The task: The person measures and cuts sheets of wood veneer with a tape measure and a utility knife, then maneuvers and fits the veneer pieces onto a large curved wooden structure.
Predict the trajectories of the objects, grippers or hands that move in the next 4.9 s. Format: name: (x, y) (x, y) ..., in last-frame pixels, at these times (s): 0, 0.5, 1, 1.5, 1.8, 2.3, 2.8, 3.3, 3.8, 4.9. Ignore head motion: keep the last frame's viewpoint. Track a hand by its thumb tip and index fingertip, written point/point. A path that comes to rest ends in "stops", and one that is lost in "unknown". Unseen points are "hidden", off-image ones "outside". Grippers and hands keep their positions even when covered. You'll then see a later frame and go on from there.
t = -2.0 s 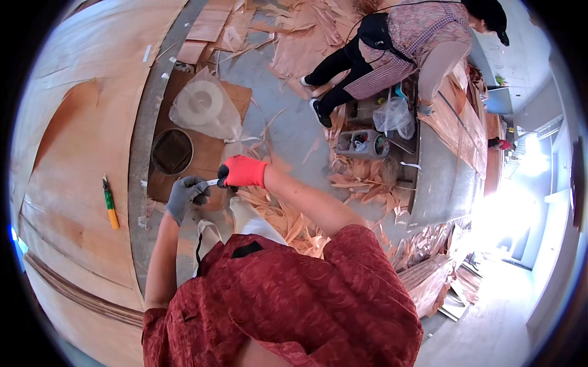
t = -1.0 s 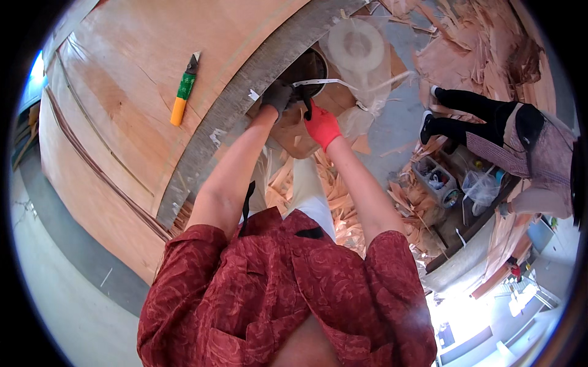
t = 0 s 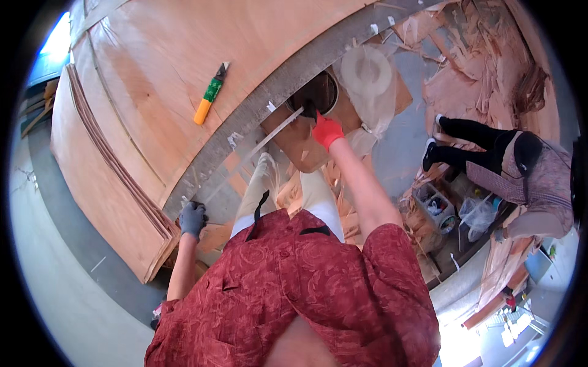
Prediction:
green and yellow utility knife: (210, 94) (210, 94) (210, 94) (210, 94) (210, 94) (210, 94) (210, 94) (210, 94) (219, 87) (221, 80)
long white paper tape strip: (259, 147) (238, 187) (208, 171) (182, 149) (182, 153) (196, 149) (192, 155) (157, 164) (183, 170) (190, 166)
left hand: (202, 205)/(204, 208) (229, 211)/(226, 206) (183, 184)/(165, 143) (174, 137)/(187, 128) (184, 122)/(191, 123) (190, 105)/(196, 108) (180, 110)/(187, 114) (151, 128)/(156, 133) (197, 143)/(202, 147) (206, 139)/(209, 145)
right hand: (315, 125)/(317, 110) (250, 199)/(239, 187) (210, 177)/(210, 172) (180, 125)/(178, 116) (180, 109)/(181, 97) (215, 98)/(197, 80) (209, 106)/(197, 94) (218, 95)/(195, 88) (242, 79)/(228, 72) (246, 136)/(224, 118)

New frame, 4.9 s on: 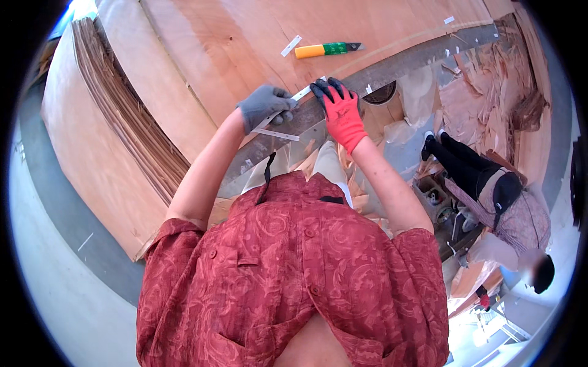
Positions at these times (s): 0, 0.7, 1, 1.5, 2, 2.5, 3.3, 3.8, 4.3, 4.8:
green and yellow utility knife: (328, 50) (328, 50) (328, 50) (328, 50) (328, 50) (328, 50) (325, 47) (329, 50) (262, 81) (231, 69)
long white paper tape strip: (264, 127) (270, 124) (264, 129) (240, 103) (273, 91) (274, 85) (174, 104) (175, 179) (144, 186) (115, 177)
left hand: (297, 102)/(295, 108) (277, 109)/(278, 114) (272, 113)/(273, 119) (252, 85)/(251, 89) (274, 95)/(274, 102) (285, 79)/(287, 85) (172, 102)/(181, 105) (173, 180)/(180, 179) (142, 186)/(148, 186) (115, 179)/(118, 178)
right hand: (329, 108)/(314, 86) (323, 109)/(299, 97) (322, 110)/(297, 99) (321, 112)/(302, 97) (301, 100)/(283, 82) (325, 100)/(317, 73) (329, 72)/(325, 49) (333, 53)/(331, 38) (252, 91)/(268, 75) (225, 57)/(229, 56)

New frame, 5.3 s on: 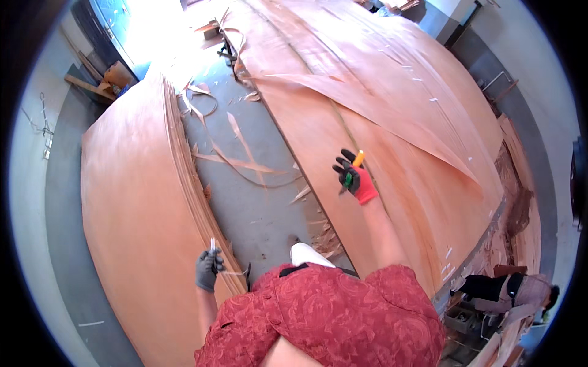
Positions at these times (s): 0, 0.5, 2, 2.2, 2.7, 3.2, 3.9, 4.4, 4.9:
green and yellow utility knife: (352, 172) (317, 112) outside outside outside outside (255, 10) outside outside
long white paper tape strip: (214, 250) (173, 162) (195, 22) (202, 16) hidden hidden hidden hidden hidden
long tapered wood veneer strip: (367, 108) (367, 108) (324, 20) (323, 24) (312, 26) (291, 11) (264, 22) outside outside
left hand: (211, 250)/(217, 250) (170, 159)/(175, 160) (204, 14)/(204, 17) (214, 6)/(213, 9) (228, 12)/(224, 14) (227, 3)/(230, 5) (238, 1)/(240, 4) (240, 2)/(243, 5) outside
right hand: (346, 163)/(344, 151) (314, 101)/(321, 95) outside outside outside outside (256, 11)/(259, 9) outside outside

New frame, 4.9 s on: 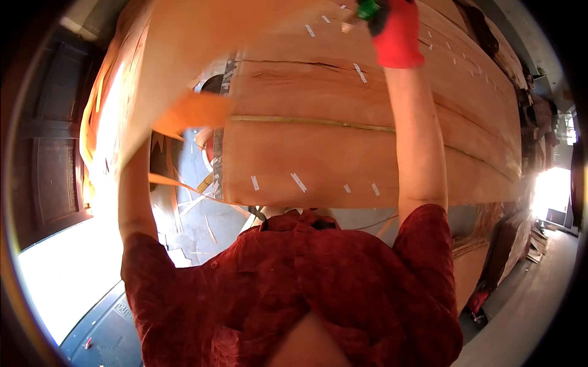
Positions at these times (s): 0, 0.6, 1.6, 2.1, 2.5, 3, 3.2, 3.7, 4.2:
green and yellow utility knife: (369, 9) hidden hidden (430, 118) (468, 81) (439, 91) (438, 89) (459, 62) (444, 90)
long tapered wood veneer strip: (211, 37) (424, 113) (431, 130) (410, 101) (449, 91) (417, 77) (412, 76) (434, 54) (420, 74)
left hand: (203, 72)/(205, 47) (249, 129)/(244, 113) (279, 188)/(282, 158) (269, 80)/(274, 53) (281, 26)/(283, 24) (272, 45)/(279, 39) (277, 43)/(283, 39) (276, 2)/outside (279, 49)/(286, 43)
right hand: outside (429, 124)/(428, 114) (452, 180)/(455, 174) (429, 123)/(433, 110) (467, 82)/(468, 68) (447, 91)/(438, 76) (445, 89)/(434, 75) (463, 62)/(458, 48) (448, 88)/(438, 74)

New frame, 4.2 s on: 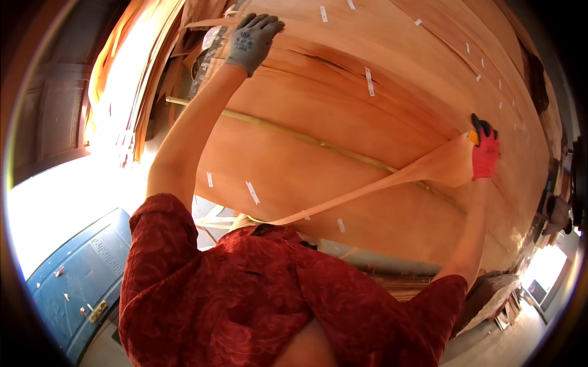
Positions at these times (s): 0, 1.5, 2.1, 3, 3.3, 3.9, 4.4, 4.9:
green and yellow utility knife: (475, 138) (456, 166) (488, 140) (451, 163) (452, 162) (452, 165) (450, 166) (457, 172)
long tapered wood veneer strip: (450, 110) (432, 124) (456, 117) (428, 125) (425, 124) (427, 127) (431, 131) (441, 139)
left hand: (269, 30)/(280, 25) (280, 74)/(286, 65) (280, 64)/(281, 60) (283, 66)/(273, 46) (280, 63)/(263, 42) (270, 56)/(258, 41) stops
right hand: (480, 137)/(475, 116) (463, 165)/(458, 146) (491, 145)/(484, 126) (459, 163)/(455, 146) (459, 162)/(454, 144) (458, 163)/(457, 151) (456, 166)/(456, 154) (455, 172)/(459, 157)

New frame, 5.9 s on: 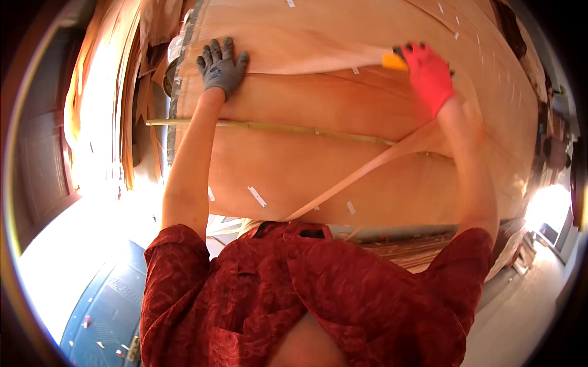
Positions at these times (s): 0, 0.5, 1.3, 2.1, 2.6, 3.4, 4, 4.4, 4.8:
green and yellow utility knife: (402, 63) (401, 87) (280, 25) (310, 10) (368, 86) (382, 86) (384, 88) (385, 88) (392, 64)
long tapered wood veneer strip: (404, 55) (419, 67) hidden (405, 69) (402, 82) (418, 86) (409, 86) (411, 87) (401, 73)
right hand: (410, 59)/(402, 49) (411, 87)/(402, 71) (280, 5)/outside (297, 18)/(286, 3) (363, 79)/(364, 69) (378, 86)/(379, 75) (381, 84)/(379, 73) (380, 83)/(380, 72) (385, 68)/(383, 49)

